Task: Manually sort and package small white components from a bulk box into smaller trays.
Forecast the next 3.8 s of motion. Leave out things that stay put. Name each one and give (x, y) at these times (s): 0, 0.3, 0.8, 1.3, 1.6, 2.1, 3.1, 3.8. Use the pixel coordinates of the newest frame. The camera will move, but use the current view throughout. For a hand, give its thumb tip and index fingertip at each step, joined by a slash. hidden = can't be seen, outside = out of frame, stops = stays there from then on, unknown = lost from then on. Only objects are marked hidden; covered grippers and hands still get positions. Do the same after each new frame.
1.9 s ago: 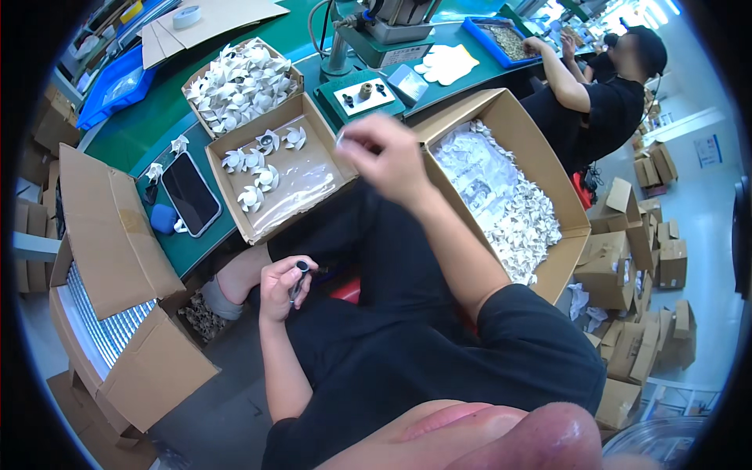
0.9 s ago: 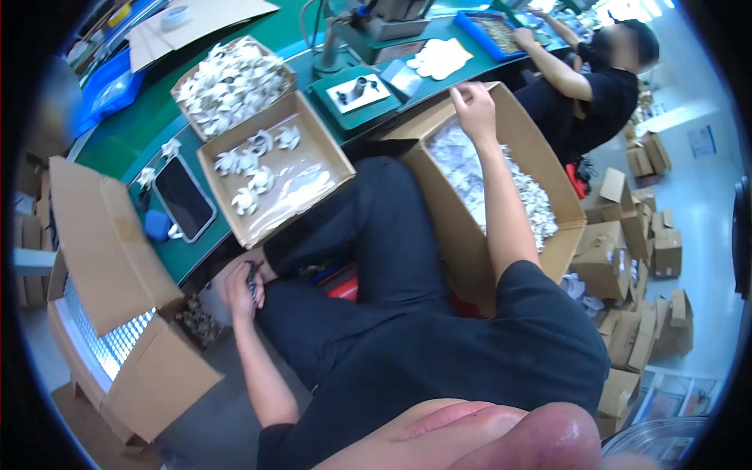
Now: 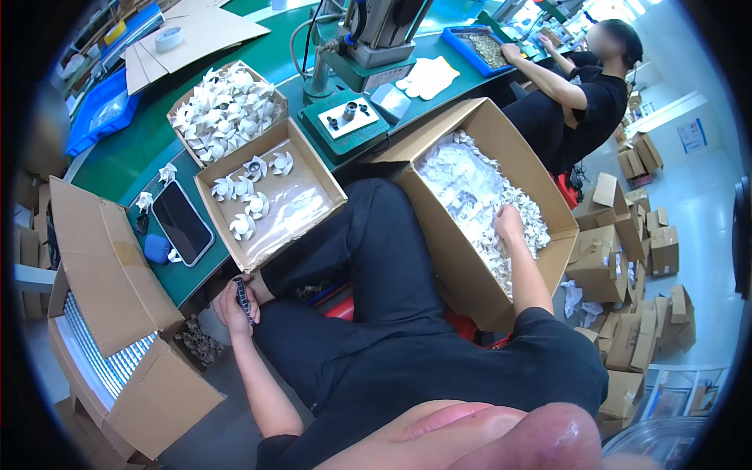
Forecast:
stack of metal rings: (243, 298) (244, 295) (248, 295) (244, 296) hidden hidden (260, 285) (292, 313)
white plastic impeller: (501, 211) (493, 191) (400, 100) (360, 101) (369, 104) (360, 97) (360, 97) (270, 183)
right hand: (498, 218)/(500, 214) (493, 195)/(492, 191) (403, 93)/(397, 88) (353, 94)/(352, 93) (364, 97)/(365, 96) (346, 97)/(349, 97) (358, 104)/(352, 95) (300, 310)/(281, 303)

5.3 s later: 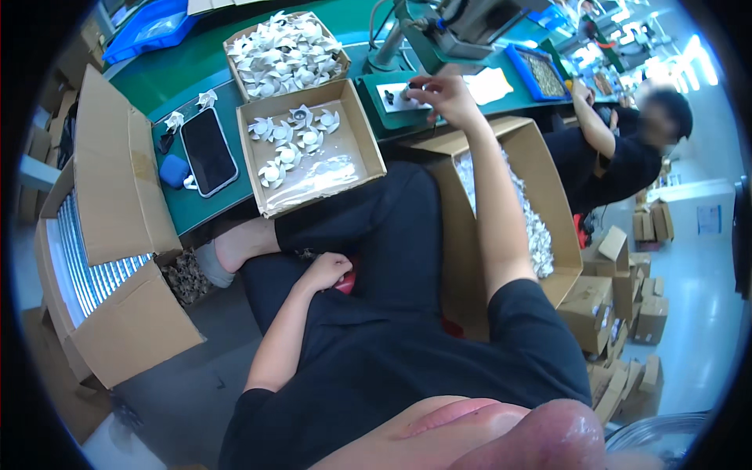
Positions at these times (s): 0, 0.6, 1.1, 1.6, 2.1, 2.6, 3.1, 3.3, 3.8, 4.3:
white plastic impeller: hidden hidden (534, 215) (429, 89) (421, 84) (418, 86) (417, 86) (409, 86) (419, 82) (425, 81)
right hand: (410, 93)/(412, 87) (511, 216)/(526, 210) (535, 210)/(538, 206) (438, 82)/(431, 74) (420, 74)/(415, 73) (412, 72)/(414, 86) (417, 69)/(412, 83) (414, 75)/(411, 85) (441, 54)/(440, 49) (415, 89)/(417, 76)

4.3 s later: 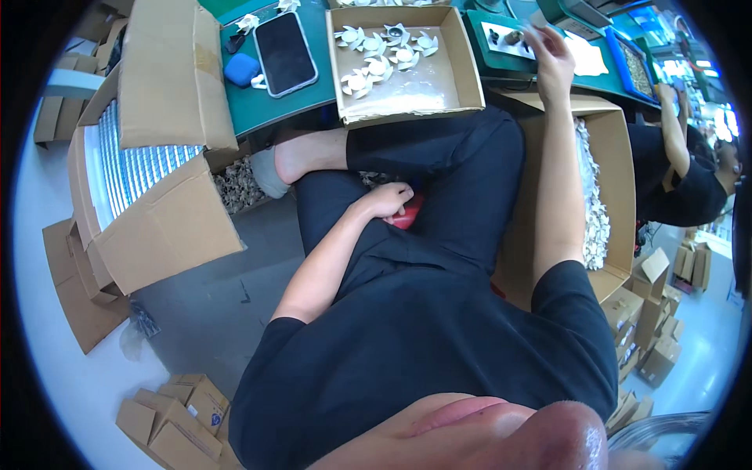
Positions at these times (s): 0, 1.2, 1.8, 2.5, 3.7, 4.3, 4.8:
white plastic impeller: (531, 35) (442, 84) stops
small metal ring: hidden (517, 66) hidden hidden (522, 35) hidden hidden
white plastic impeller: hidden hidden hidden (582, 216) (539, 39) (524, 34) (519, 35)
left hand: (411, 192)/(407, 202) (394, 176)/(405, 194) (394, 177)/(396, 191) (395, 177)/(397, 190) (395, 180)/(397, 192) (401, 182)/(402, 193) (406, 181)/(404, 193)
right hand: (521, 40)/(524, 28) (513, 79)/(516, 66) (502, 27)/(511, 28) (578, 223)/(580, 212) (530, 38)/(543, 30) (524, 42)/(528, 28) (523, 40)/(522, 29)

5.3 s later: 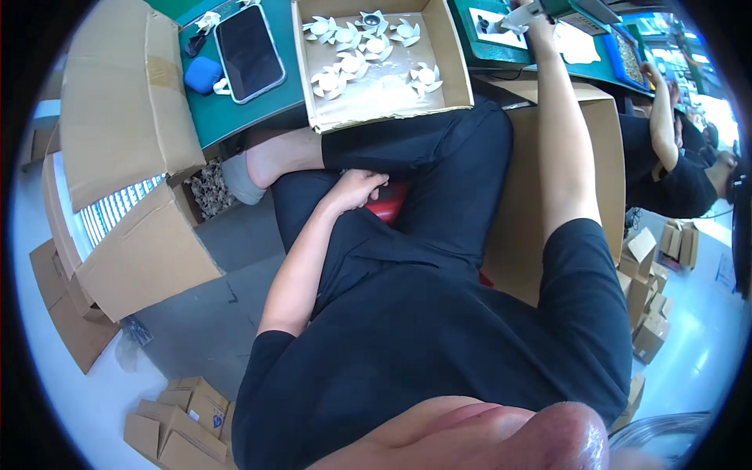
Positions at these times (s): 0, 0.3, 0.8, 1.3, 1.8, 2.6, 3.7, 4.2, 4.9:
stack of metal rings: hidden hidden hidden (367, 204) (334, 204) (333, 189) (340, 193) (341, 191) (345, 188)
white plastic impeller: (515, 20) (510, 23) (434, 31) (339, 40) stops
small metal ring: hidden hidden hidden (389, 172) (494, 21) hidden (508, 23) hidden hidden
white plastic impeller: hidden hidden hidden hidden hidden (551, 193) (522, 33) (512, 26) (510, 29)
left hand: (385, 176)/(383, 188) (382, 179)/(380, 190) (380, 178)/(382, 190) (370, 179)/(398, 190) (343, 181)/(357, 188) (340, 163)/(355, 175) (349, 170)/(361, 179) (350, 169)/(364, 181) (355, 169)/(367, 179)
right hand: (523, 11)/(522, 9) (522, 25)/(521, 13) (458, 38)/(477, 16) (399, 172)/(391, 154) (501, 18)/(508, 16) (548, 198)/(551, 190) (530, 21)/(526, 12) (521, 19)/(510, 14) (521, 18)/(526, 18)

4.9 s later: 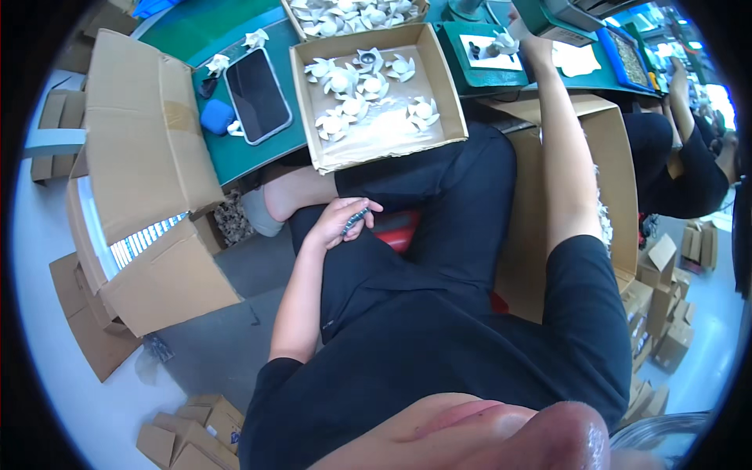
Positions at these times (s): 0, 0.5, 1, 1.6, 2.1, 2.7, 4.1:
stack of metal rings: (355, 220) (352, 218) (357, 229) (378, 242) (365, 253) (381, 225) (384, 217)
white plastic impeller: (504, 43) (492, 36) (381, 133) stops
small metal ring: hidden hidden hidden (414, 175) hidden hidden (488, 45)
white plastic impeller: hidden hidden hidden hidden hidden (582, 150) (504, 41)
left hand: (363, 200)/(376, 210) (362, 199)/(376, 208) (364, 205)/(381, 204) (378, 216)/(406, 201) (366, 229)/(389, 224) (388, 205)/(398, 211) (385, 206)/(396, 210)
right hand: (513, 30)/(518, 29) (488, 41)/(489, 24) (423, 100)/(433, 74) (412, 191)/(410, 171) (482, 39)/(489, 42) (581, 153)/(581, 150) (512, 32)/(495, 28)

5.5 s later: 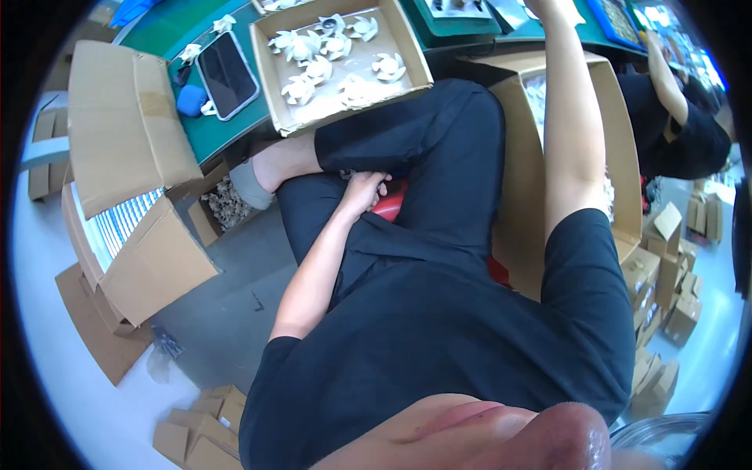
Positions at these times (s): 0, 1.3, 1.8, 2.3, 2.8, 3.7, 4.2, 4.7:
stack of metal rings: hidden (350, 192) (356, 180) (347, 232) (345, 243) (336, 278) (336, 210) hidden
small metal ring: hidden (349, 170) (363, 156) outside outside outside hidden hidden
left hand: (381, 172)/(389, 180) (336, 162)/(365, 151) (346, 152)/(370, 126) (339, 200)/(394, 206) (289, 292)/(285, 274) (193, 336)/(435, 194) (341, 187)/(346, 205) (370, 174)/(371, 187)
right hand: outside (350, 167)/(341, 152) (370, 162)/(363, 147) outside outside outside (590, 29)/(582, 22) (566, 197)/(570, 184)

